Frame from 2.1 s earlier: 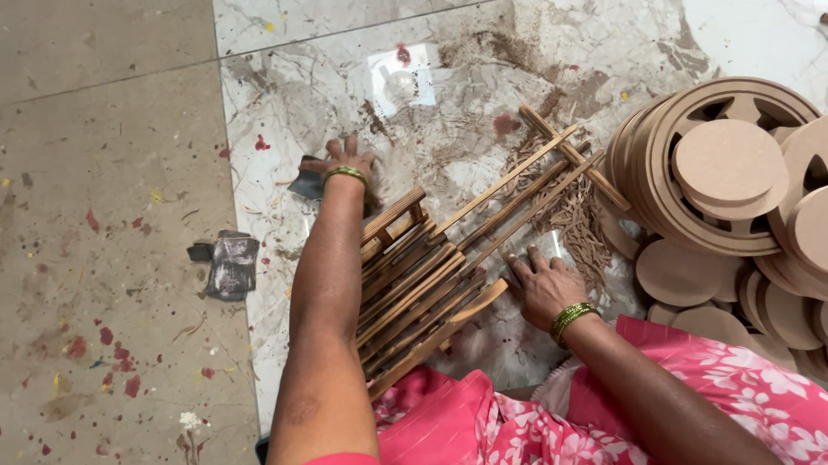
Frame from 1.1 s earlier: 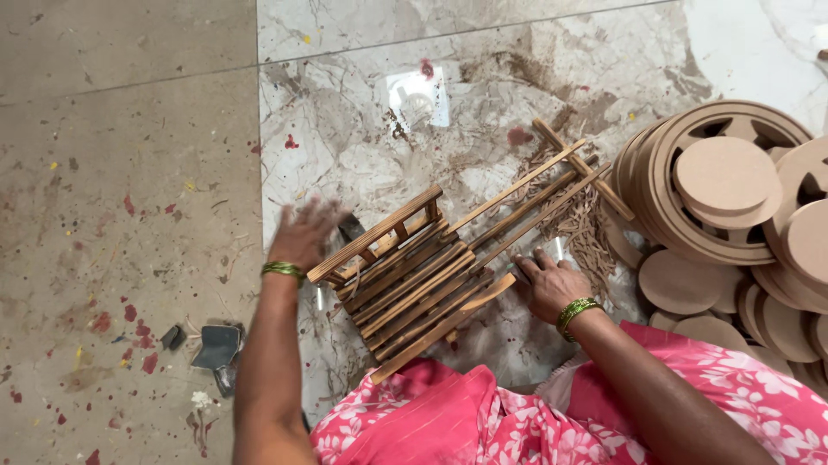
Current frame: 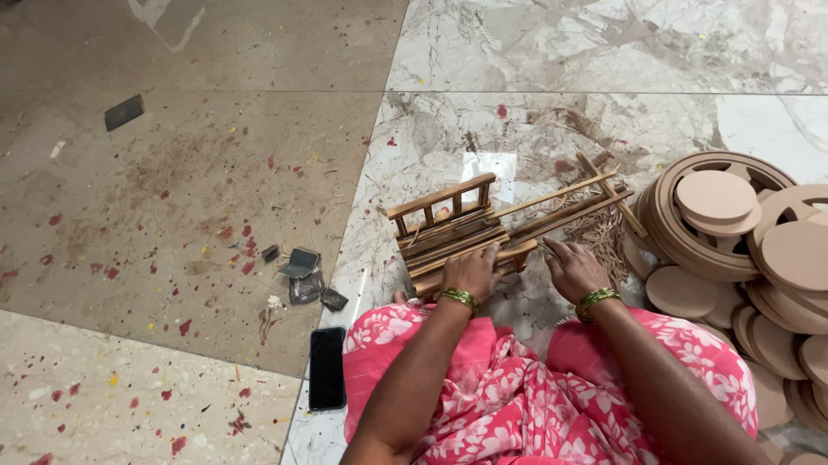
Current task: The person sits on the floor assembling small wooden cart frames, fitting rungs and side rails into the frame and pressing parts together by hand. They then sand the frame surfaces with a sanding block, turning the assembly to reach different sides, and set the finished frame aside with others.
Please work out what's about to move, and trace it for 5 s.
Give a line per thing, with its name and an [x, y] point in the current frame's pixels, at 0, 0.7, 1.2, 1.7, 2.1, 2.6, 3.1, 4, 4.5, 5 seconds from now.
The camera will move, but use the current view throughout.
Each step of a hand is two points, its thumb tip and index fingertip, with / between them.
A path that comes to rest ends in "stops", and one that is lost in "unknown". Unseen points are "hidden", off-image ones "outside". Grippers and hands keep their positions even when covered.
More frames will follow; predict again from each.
wooden cart frame: [455, 243] [450, 255] [450, 253] [449, 253] [450, 245] [447, 241] [472, 216] [494, 255] [499, 259] [513, 251]
brown folded sanding pad: [547, 251] [542, 257] [549, 252] [556, 245] [559, 239] [572, 235] [568, 239] [513, 275] [523, 253] [532, 224]
left hand: [494, 267]/[496, 239] [506, 282]/[492, 276] [510, 283]/[490, 280] [510, 281]/[492, 277] [488, 279]/[477, 260] [477, 247]/[465, 239] [446, 202]/[432, 203] [460, 247]/[459, 228] [468, 255]/[467, 231] [487, 244]/[484, 217]
right hand: [547, 256]/[545, 235] [556, 273]/[534, 250] [566, 277]/[544, 238] [576, 274]/[550, 235] [564, 255]/[556, 223] [575, 246]/[577, 219] [566, 244]/[570, 217] [535, 274]/[515, 267] [539, 253]/[526, 244] [540, 230]/[532, 224]

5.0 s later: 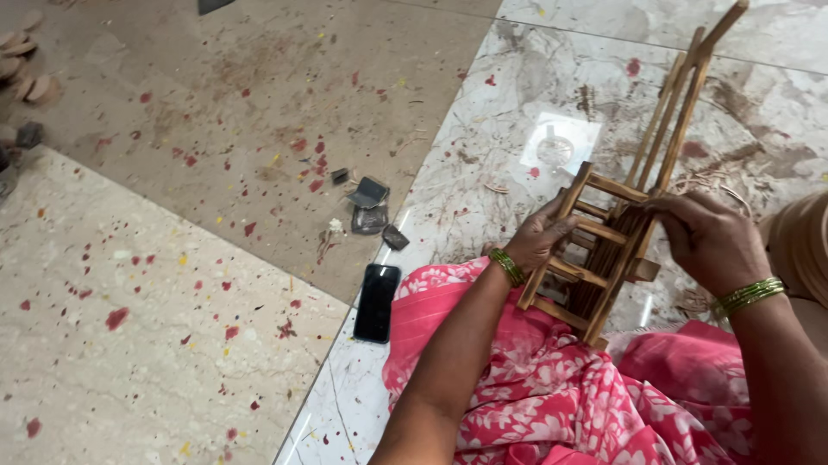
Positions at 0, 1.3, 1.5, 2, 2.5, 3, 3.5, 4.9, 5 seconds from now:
brown folded sanding pad: [647, 208] [668, 206] [655, 233] [639, 245] [642, 260] [652, 242] [661, 208] [595, 305] [588, 323]
left hand: [578, 218]/[580, 187] [569, 224]/[573, 193] stops
right hand: [655, 217]/[647, 209] [678, 223]/[664, 210] [663, 243]/[652, 231] [657, 254]/[645, 240] [661, 264]/[649, 253] [658, 249]/[646, 238] [669, 229]/[656, 216] [609, 321]/[596, 301] [611, 328]/[595, 308]

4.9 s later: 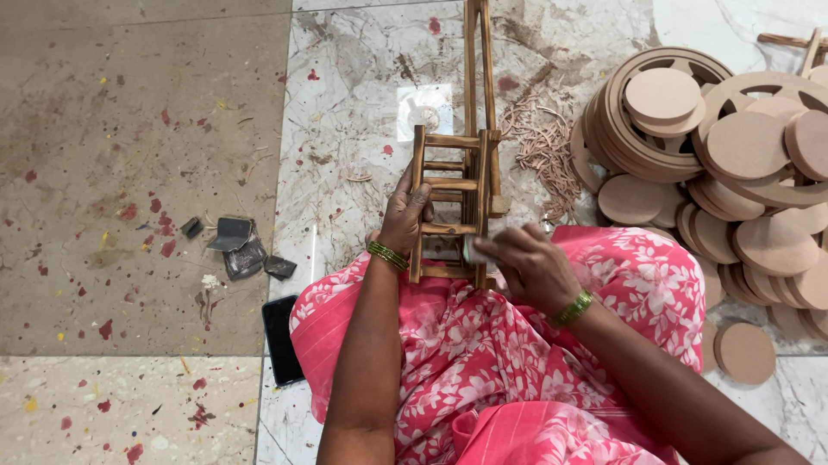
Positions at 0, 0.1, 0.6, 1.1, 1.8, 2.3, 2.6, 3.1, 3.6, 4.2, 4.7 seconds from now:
brown folded sanding pad: [475, 249] [475, 267] [484, 237] [482, 226] [480, 258] [482, 248] [484, 257] [485, 252] [483, 238] [503, 212] [513, 206]
right hand: [491, 258]/[475, 245] [494, 264]/[476, 252] [504, 248]/[487, 236] [498, 236]/[483, 226] [501, 263]/[483, 250] [501, 254]/[486, 244] [500, 262]/[484, 251] [507, 257]/[488, 244] [499, 248]/[481, 238] [531, 224]/[501, 216] [528, 212]/[503, 209]

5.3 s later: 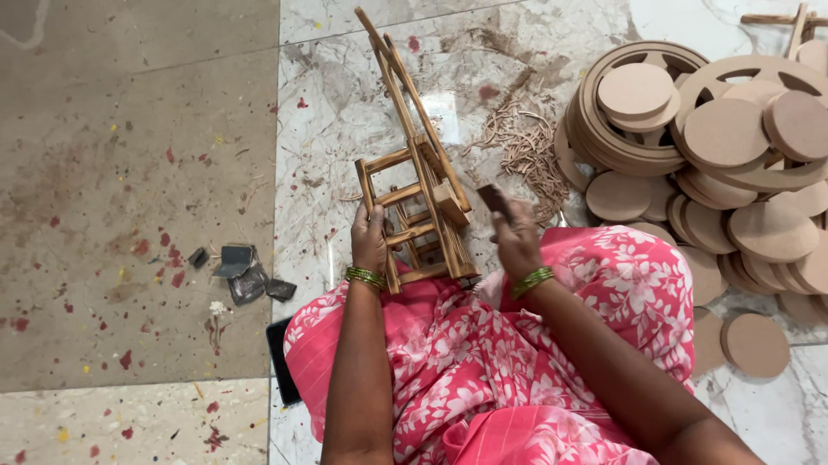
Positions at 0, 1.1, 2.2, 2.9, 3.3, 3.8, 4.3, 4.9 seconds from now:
brown folded sanding pad: [493, 200] [457, 216] [458, 212] [459, 212] stops
right hand: [494, 212]/[492, 200] [472, 232]/[460, 203] [475, 222]/[462, 194] [476, 217]/[465, 190] [477, 219]/[466, 191] [478, 221]/[467, 194] stops

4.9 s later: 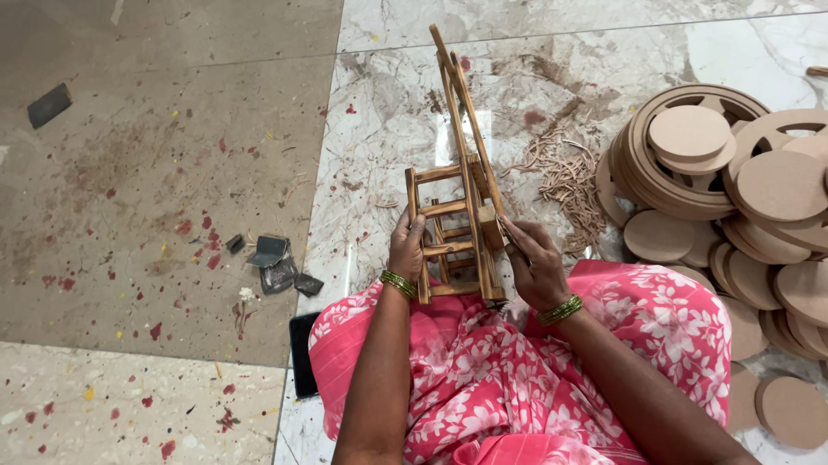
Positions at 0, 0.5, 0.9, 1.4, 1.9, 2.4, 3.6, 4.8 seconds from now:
wooden cart frame: [459, 209] [459, 209] [459, 210] [445, 210] [442, 212] [442, 209] [439, 205] [446, 201]
brown folded sanding pad: [499, 232] [500, 233] [507, 225] [517, 219] [500, 244] [492, 232] stops
left hand: [421, 211]/[424, 195] [421, 213]/[428, 202] [421, 209]/[427, 197] [394, 217]/[390, 208] [385, 224]/[378, 212] [387, 220]/[381, 209] [384, 216]/[377, 206] [392, 215]/[387, 205]
right hand: [513, 247]/[506, 221] [512, 246]/[502, 217] [514, 237]/[505, 225] [520, 230]/[519, 222] [512, 260]/[497, 239] [505, 248]/[489, 222] stops

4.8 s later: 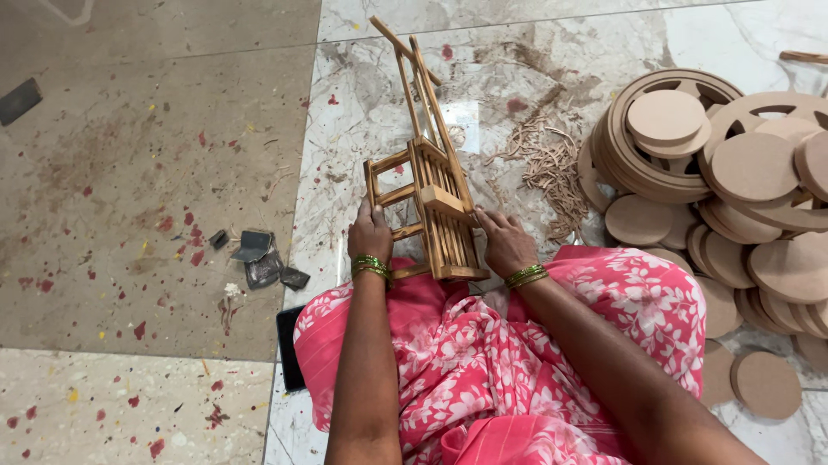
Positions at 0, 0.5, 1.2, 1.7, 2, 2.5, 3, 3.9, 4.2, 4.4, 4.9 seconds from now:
wooden cart frame: [431, 191] [438, 187] [443, 189] [444, 191] [446, 189] [449, 188] [446, 190] stops
brown folded sanding pad: [475, 217] [484, 214] [485, 218] [487, 217] [488, 217] [489, 233] [489, 221] [486, 236] [486, 223] stops
left hand: [377, 206]/[372, 196] [388, 200]/[381, 188] [398, 197]/[389, 185] [400, 198]/[390, 186] [404, 198]/[392, 186] [406, 197]/[392, 183] [405, 200]/[393, 187] stops
right hand: [494, 236]/[478, 210] [496, 230]/[482, 206] [500, 233]/[486, 213] [493, 225]/[485, 207] [496, 227]/[487, 212] [497, 236]/[489, 219] [491, 230]/[488, 213] [495, 246]/[493, 229] [496, 241]/[488, 218] [493, 235]/[489, 224] [496, 237]/[487, 216]

